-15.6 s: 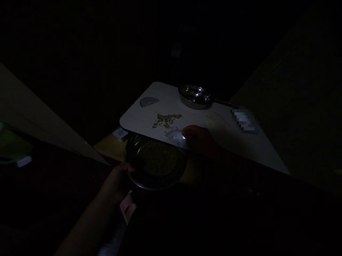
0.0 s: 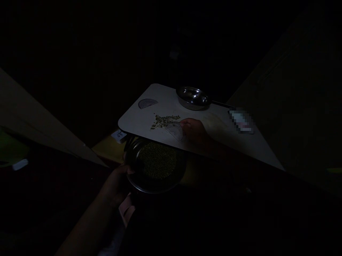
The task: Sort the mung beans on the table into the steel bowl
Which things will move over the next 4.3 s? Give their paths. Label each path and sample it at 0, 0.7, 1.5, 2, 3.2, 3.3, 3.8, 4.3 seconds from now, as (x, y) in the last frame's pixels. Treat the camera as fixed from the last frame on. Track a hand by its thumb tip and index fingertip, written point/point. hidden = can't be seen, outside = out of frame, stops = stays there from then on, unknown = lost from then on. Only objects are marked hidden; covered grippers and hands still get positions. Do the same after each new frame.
clear plastic protractor: (174, 129) (181, 128) (171, 136) (171, 134) (190, 137) (191, 138) (199, 133) (197, 131)
right hand: (182, 125)/(179, 127) (188, 125)/(184, 126) (177, 126)/(173, 128) (176, 132)/(171, 131) (195, 139)/(191, 139) (197, 139)/(193, 139) (208, 132)/(202, 130) (205, 126)/(200, 126)

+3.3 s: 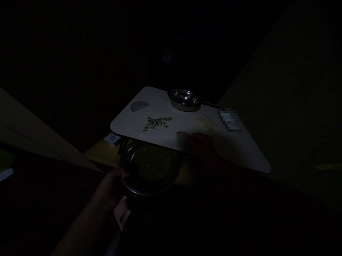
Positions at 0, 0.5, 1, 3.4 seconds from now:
clear plastic protractor: (183, 139) (191, 134) (190, 131) (147, 133)
right hand: (188, 139)/(185, 139) (199, 133)/(194, 130) (197, 126)/(191, 127) (153, 130)/(151, 131)

